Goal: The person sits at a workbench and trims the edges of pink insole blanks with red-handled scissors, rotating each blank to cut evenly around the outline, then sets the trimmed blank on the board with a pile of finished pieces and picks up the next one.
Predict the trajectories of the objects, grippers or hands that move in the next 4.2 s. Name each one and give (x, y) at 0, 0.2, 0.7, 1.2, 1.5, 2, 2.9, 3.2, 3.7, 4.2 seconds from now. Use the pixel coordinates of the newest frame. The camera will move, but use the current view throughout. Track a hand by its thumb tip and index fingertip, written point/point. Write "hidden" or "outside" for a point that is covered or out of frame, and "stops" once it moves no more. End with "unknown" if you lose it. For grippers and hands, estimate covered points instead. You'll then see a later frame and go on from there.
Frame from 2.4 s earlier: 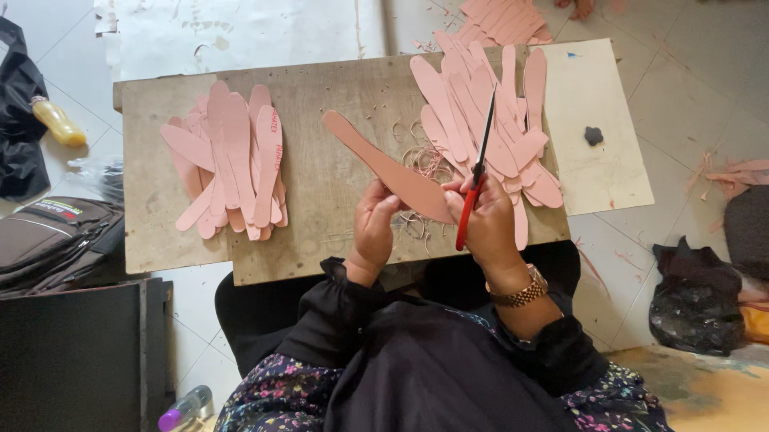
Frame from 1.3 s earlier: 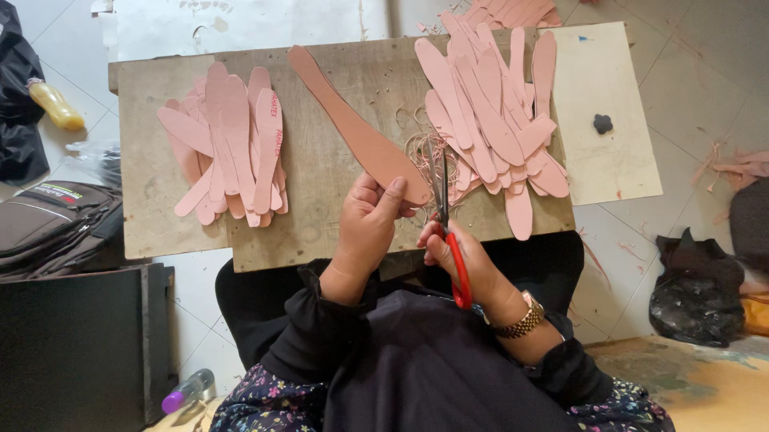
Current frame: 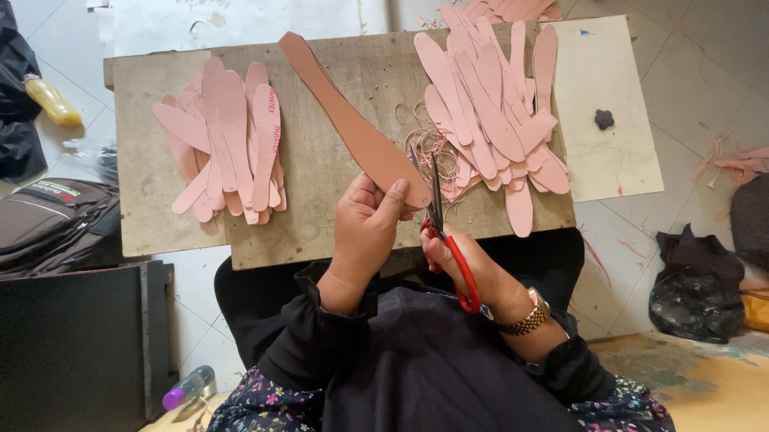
pink insole blank: (354, 128) (353, 129) (349, 128) (349, 129) (348, 130) (347, 130) (361, 143) (363, 151) (358, 150) (374, 150)
left hand: (401, 182)/(403, 179) (401, 182)/(403, 180) (399, 182)/(401, 180) (399, 183)/(401, 181) (396, 183)/(400, 181) (393, 185)/(396, 183) (397, 201)/(400, 197) (398, 203)/(402, 198) (394, 201)/(396, 195) (408, 197)/(411, 192)
right hand: (431, 242)/(424, 249) (434, 242)/(426, 252) (435, 239)/(429, 256) (433, 238)/(435, 261) (431, 241)/(433, 263) (423, 241)/(436, 265) (418, 252)/(430, 268) (415, 253)/(423, 266) (413, 250)/(419, 257) (427, 243)/(428, 255)

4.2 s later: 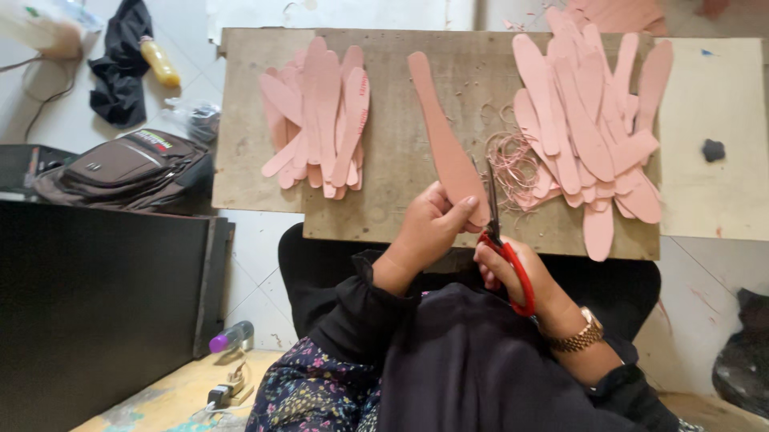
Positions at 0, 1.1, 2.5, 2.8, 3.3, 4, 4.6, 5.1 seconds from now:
red-handled scissors: (494, 230) (437, 225) (417, 238) (416, 239) (416, 238) (426, 237) (428, 235) (423, 245)
pink insole blank: (447, 146) (350, 141) (340, 171) (340, 173) (342, 176) (361, 215) (367, 245) (377, 243)
left hand: (472, 198)/(475, 194) (383, 187)/(395, 182) (366, 210)/(374, 201) (364, 212)/(376, 210) (363, 215)/(374, 208) (340, 205)/(355, 206) (322, 199)/(335, 203) (341, 202)/(350, 196)
right hand: (481, 247)/(479, 261) (434, 240)/(440, 264) (411, 253)/(422, 275) (409, 252)/(425, 280) (406, 252)/(428, 283) (417, 272)/(424, 273) (423, 267)/(427, 273) (417, 279)/(422, 278)

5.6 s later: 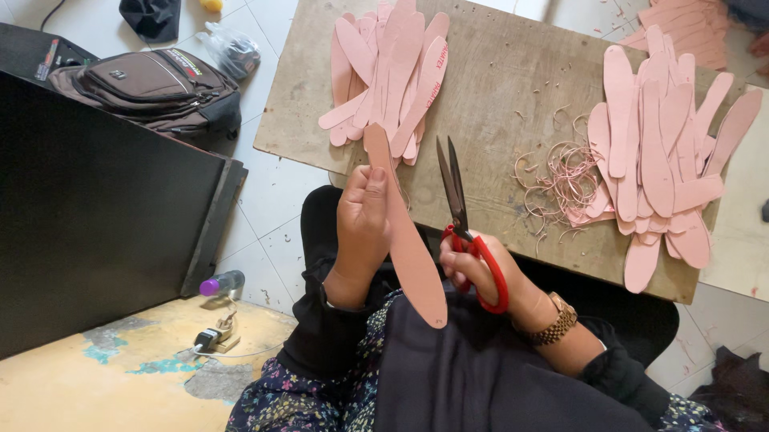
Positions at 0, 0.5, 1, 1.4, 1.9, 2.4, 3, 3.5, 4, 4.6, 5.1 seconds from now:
red-handled scissors: (460, 224) (438, 235) (436, 237) (435, 237) (436, 240) (437, 239) (452, 223) (468, 212) (497, 200) (444, 234) (445, 233)
pink insole blank: (402, 232) (424, 243) (421, 245) (419, 245) (421, 247) (422, 244) (414, 219) (408, 184) (443, 215) (423, 203) (424, 205)
left hand: (379, 174)/(390, 190) (403, 187)/(407, 199) (397, 192)/(403, 203) (394, 191)/(404, 203) (396, 198)/(406, 203) (405, 210)/(405, 193) (394, 204)/(388, 178) (400, 196)/(397, 206) (435, 221)/(427, 221) (419, 205)/(419, 198) (422, 207)/(422, 200)
right hand: (444, 255)/(445, 260) (428, 270)/(420, 265) (427, 268)/(419, 266) (427, 267)/(420, 270) (425, 275)/(415, 267) (428, 274)/(417, 264) (449, 233)/(436, 239) (445, 231)/(440, 245) (456, 221)/(446, 224) (426, 265)/(431, 257) (429, 257)/(433, 258)

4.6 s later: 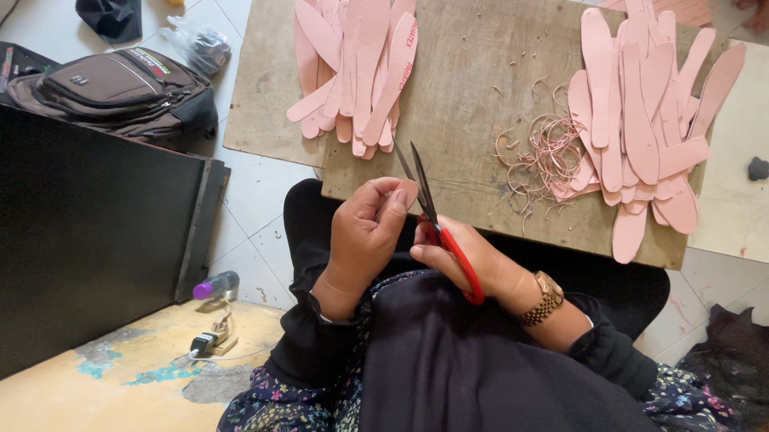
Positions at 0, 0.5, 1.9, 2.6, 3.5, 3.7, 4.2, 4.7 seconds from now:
red-handled scissors: (433, 220) (433, 219) (435, 221) (434, 221) (432, 221) (434, 219) (454, 199) (463, 193)
pink insole blank: (407, 191) (409, 193) (407, 192) (407, 192) (408, 193) (409, 194) (328, 223) (337, 132)
left hand: (403, 194)/(403, 186) (406, 195)/(406, 188) (403, 194)/(406, 189) (409, 191)/(404, 192) (407, 191)/(407, 191) (405, 194)/(404, 190) (423, 214)/(399, 161) (409, 196)/(413, 195)
right hand: (416, 253)/(421, 244) (419, 244)/(423, 245) (425, 250)/(430, 250) (423, 241)/(431, 247) (425, 236)/(437, 258) (426, 234)/(441, 260) (435, 224)/(432, 224) (435, 222)/(436, 221)

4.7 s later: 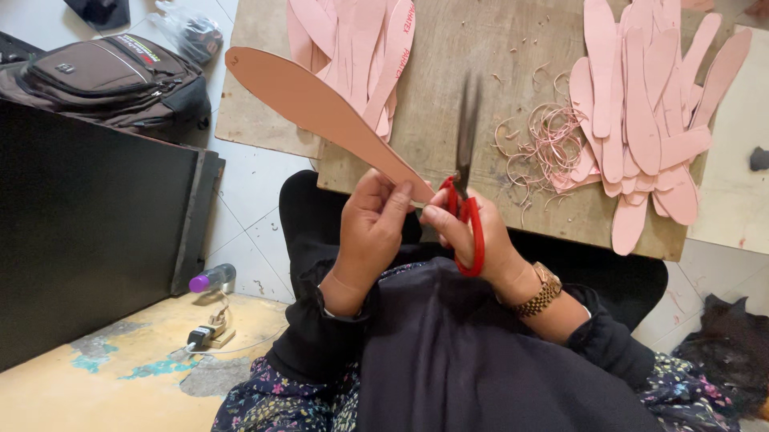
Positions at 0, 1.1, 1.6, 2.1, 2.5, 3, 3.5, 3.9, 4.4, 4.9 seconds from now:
red-handled scissors: (461, 184) (427, 202) (428, 202) (429, 201) (427, 208) (430, 207) (425, 217) (424, 214) (423, 219) (423, 222)
pink insole blank: (333, 121) (315, 154) (317, 157) (320, 157) (319, 146) (343, 122) (366, 119) (360, 120) (355, 127) (349, 132)
left hand: (407, 187)/(411, 186) (388, 173)/(394, 173) (390, 174)/(395, 175) (389, 173)/(394, 175) (382, 173)/(391, 173) (380, 175)/(390, 185) (393, 183)/(398, 196) (390, 186)/(389, 178) (388, 183)/(386, 178) (383, 181)/(378, 180)
right hand: (433, 213)/(434, 213) (418, 218)/(417, 231) (415, 222)/(414, 231) (421, 216)/(420, 235) (420, 225)/(426, 244) (423, 229)/(425, 237) (418, 236)/(419, 245) (416, 234)/(416, 242) (415, 245)/(423, 254) (414, 254)/(421, 251)

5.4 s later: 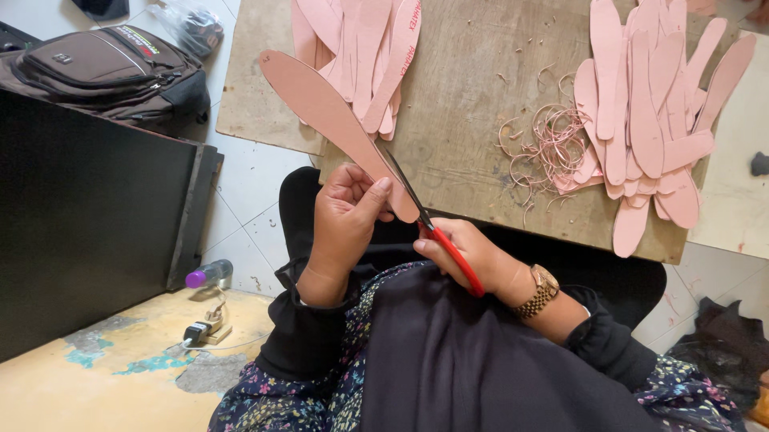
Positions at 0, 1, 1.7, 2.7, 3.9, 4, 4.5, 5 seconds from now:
red-handled scissors: (425, 220) (424, 219) (432, 222) (428, 224) (434, 225) (441, 229) stops
pink insole blank: (342, 131) (344, 130) (362, 146) (351, 152) (367, 161) (375, 170) (370, 167) (379, 173)
left hand: (383, 181)/(378, 181) (385, 181)/(380, 180) (396, 189)/(398, 189) (365, 170)/(375, 176) (380, 179)/(388, 182) (386, 183)/(393, 187) (387, 185)/(393, 188) (393, 189)/(399, 191)

